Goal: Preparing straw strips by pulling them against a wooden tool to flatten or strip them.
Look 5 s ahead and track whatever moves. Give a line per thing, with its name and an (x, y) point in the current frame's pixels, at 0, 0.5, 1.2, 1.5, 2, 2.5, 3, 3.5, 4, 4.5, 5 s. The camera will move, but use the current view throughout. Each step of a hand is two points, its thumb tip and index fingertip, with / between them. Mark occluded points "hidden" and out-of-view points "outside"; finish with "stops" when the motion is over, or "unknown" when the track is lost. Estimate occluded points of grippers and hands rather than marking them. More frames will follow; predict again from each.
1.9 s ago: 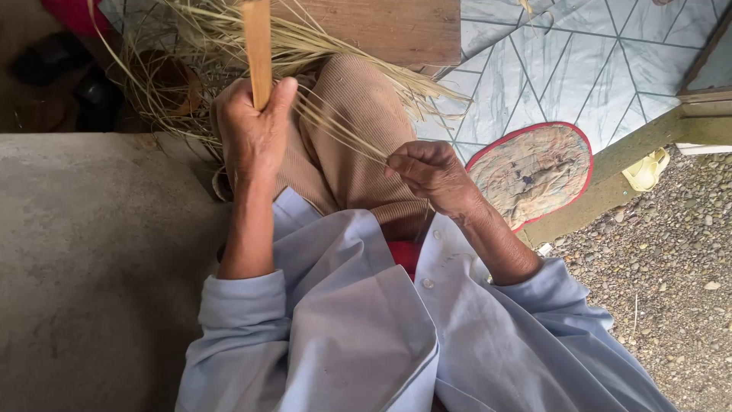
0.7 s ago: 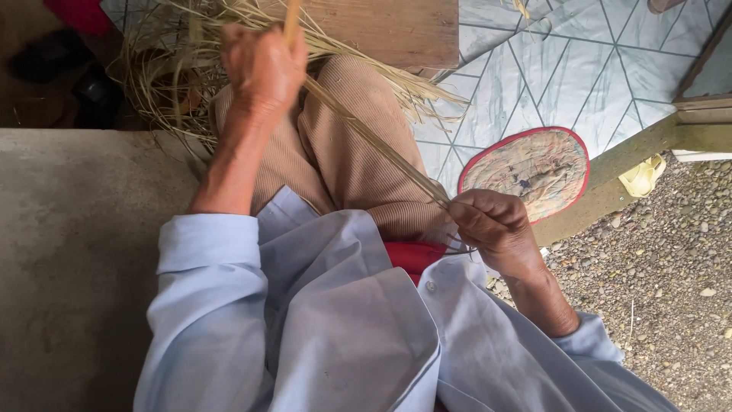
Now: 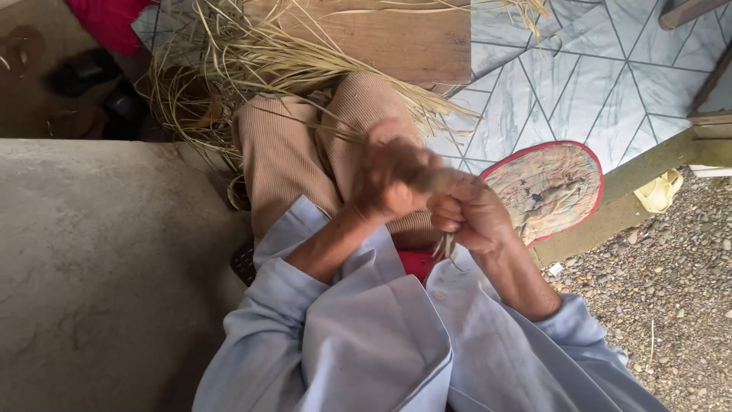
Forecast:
flat bamboo scraper tool: (419, 179) (264, 33) (447, 115) (340, 57) (446, 183) (285, 44) (470, 152) (361, 64) (399, 103) (437, 127) (321, 49)
small bunch of straw strips: (341, 128) (331, 98) (343, 118) (361, 116) (362, 112) (345, 98) (351, 113) (380, 124) (323, 111) (321, 124) (346, 111)
left hand: (445, 163)/(444, 167) (275, 10)/(271, 45) (447, 133)/(433, 135) (353, 61)/(337, 64) (464, 184)/(476, 178) (297, 24)/(300, 56) (454, 173)/(454, 178) (371, 78)/(358, 96) (412, 121)/(394, 138) (439, 143)/(418, 153) (330, 55)/(318, 82)
right hand: (445, 182)/(444, 195) (452, 225)/(449, 243) (440, 181)/(439, 198) (482, 222)/(472, 235) (456, 183)/(462, 197) (470, 227)/(465, 231) (451, 185)/(478, 206) (513, 231)/(495, 241) (463, 163)/(465, 138) (420, 169)/(427, 189) (464, 212)/(463, 232)

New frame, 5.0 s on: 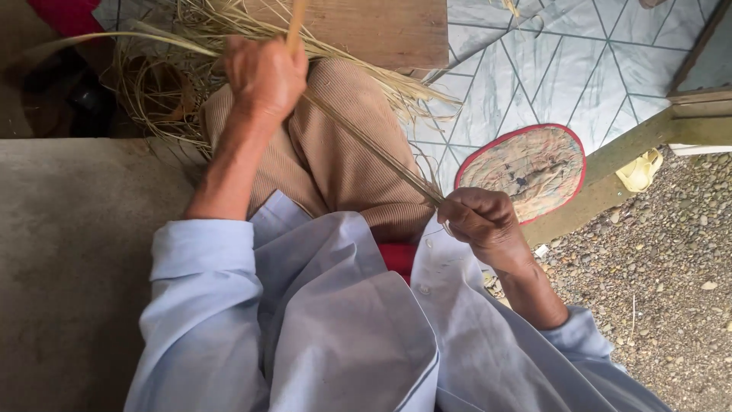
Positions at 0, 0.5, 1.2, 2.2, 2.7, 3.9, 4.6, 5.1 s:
flat bamboo scraper tool: (293, 39) (420, 197) (236, 25) (335, 108) (232, 38) (386, 125) (336, 59) (352, 107)
small bunch of straw strips: (320, 104) (334, 111) (310, 95) (275, 109) (307, 117) (308, 108) (353, 125) (270, 141)
left hand: (304, 45)/(292, 74) (440, 175)/(431, 162) (250, 3)/(240, 29) (355, 105)/(330, 115) (261, 30)/(252, 34) (383, 125)/(366, 124) (345, 80)/(329, 86) (371, 119)/(350, 134)
right hand: (444, 204)/(443, 225) (428, 178)/(447, 189) (433, 213)/(424, 227) (380, 196)/(381, 203) (437, 196)/(432, 209) (407, 194)/(410, 205) (476, 229)/(466, 241) (415, 151)/(407, 128)

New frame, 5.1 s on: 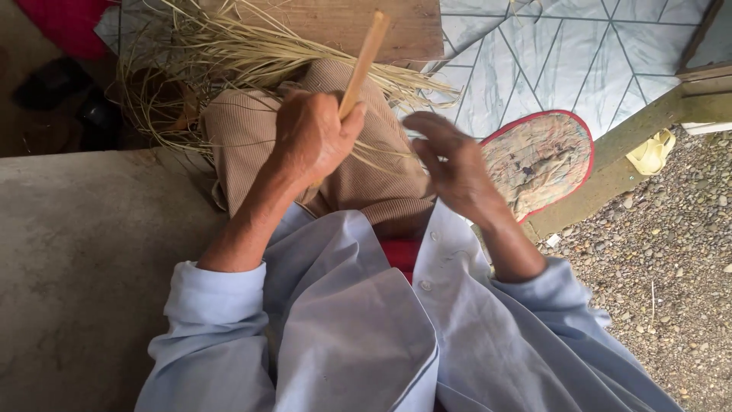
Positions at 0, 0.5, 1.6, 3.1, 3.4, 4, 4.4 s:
flat bamboo scraper tool: (349, 101) (377, 99) (374, 140) (259, 35) (181, 34) (253, 81) (75, 61)
small bunch of straw strips: (269, 140) (273, 96) (297, 119) (351, 135) (473, 99) (333, 118) hidden
left hand: (368, 111)/(349, 128) (381, 107)/(366, 121) (387, 133)/(393, 139) (270, 32)/(265, 58) outside/(218, 23) (274, 57)/(291, 83) (67, 17)/(104, 37)
right hand: (413, 142)/(405, 119) (375, 159)/(379, 180) (413, 173)/(413, 191) (502, 241)/(495, 240) (571, 200)/(568, 197) (453, 208)/(445, 213) (626, 177)/(611, 181)

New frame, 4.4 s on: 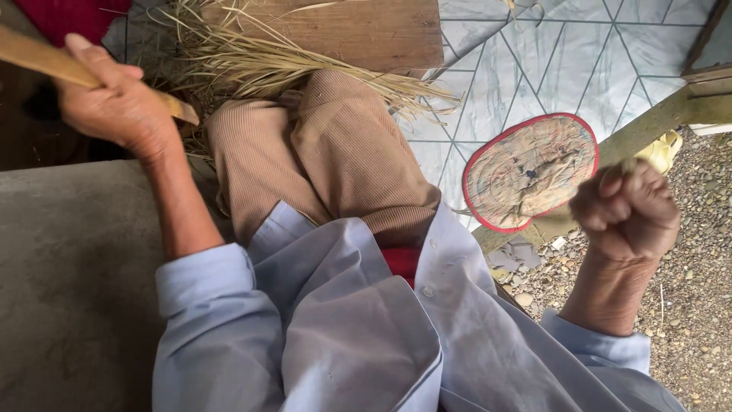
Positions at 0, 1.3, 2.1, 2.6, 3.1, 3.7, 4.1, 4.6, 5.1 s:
flat bamboo scraper tool: (82, 74) (281, 161) (311, 172) (300, 172) (302, 171) (299, 174) (296, 169) (214, 160) (173, 163)
small bunch of straw strips: hidden (289, 119) (285, 120) (290, 116) (295, 114) (291, 118) (271, 121) (275, 157) (258, 159)
left hand: (75, 32)/(111, 50) (315, 144)/(332, 166) (352, 177)/(353, 162) (344, 169)/(346, 160) (340, 171)/(334, 171) (342, 168)/(340, 180) (346, 167)/(338, 177) (275, 152)/(251, 147) (234, 147)/(207, 149)
right hand: (628, 182)/(612, 186) (373, 189)/(367, 190) (372, 182)/(368, 178) (368, 183)/(366, 182) (365, 183)/(366, 182) (365, 176)/(363, 176) (347, 178)/(344, 174) (373, 181)/(368, 176) (384, 183)/(380, 174)

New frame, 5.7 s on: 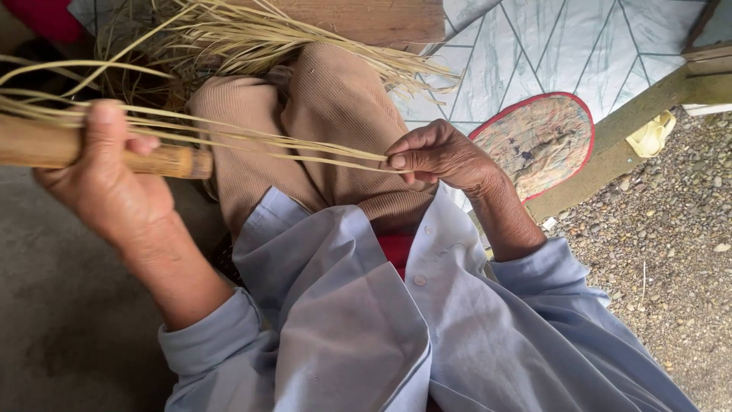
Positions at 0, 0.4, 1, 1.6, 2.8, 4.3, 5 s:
flat bamboo scraper tool: (69, 149) (40, 102) (248, 52) outside (316, 23) (319, 21) (307, 112)
small bunch of straw strips: (217, 130) (220, 74) (259, 38) (264, 18) (258, 22) hidden hidden
left hand: (109, 105)/(77, 101) (15, 73)/(28, 86) (292, 42)/(294, 50) outside (325, 29)/(314, 34) (346, 35)/(349, 47) (345, 105)/(341, 115)
right hand: (392, 163)/(384, 160) (445, 121)/(433, 125) (362, 91)/(356, 83) (409, 76)/(419, 86) (412, 18)/(421, 37) (373, 25)/(367, 24) (315, 44)/(309, 42)

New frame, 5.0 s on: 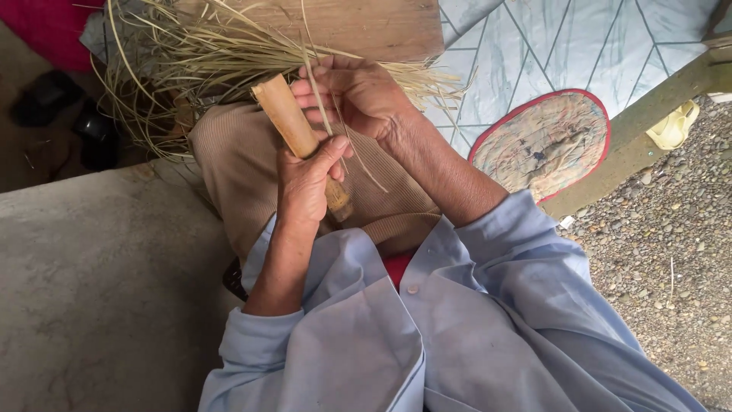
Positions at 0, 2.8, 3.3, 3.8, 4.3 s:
flat bamboo scraper tool: (304, 145) (255, 166) (251, 172) (101, 221) (276, 181)
small bunch of straw strips: (315, 86) (259, 38) (247, 47) (76, 130) (277, 84)
left hand: (342, 136)/(339, 146) (294, 154)/(296, 159) (289, 156)/(291, 161) (132, 187)/(137, 196) (327, 166)/(317, 167)

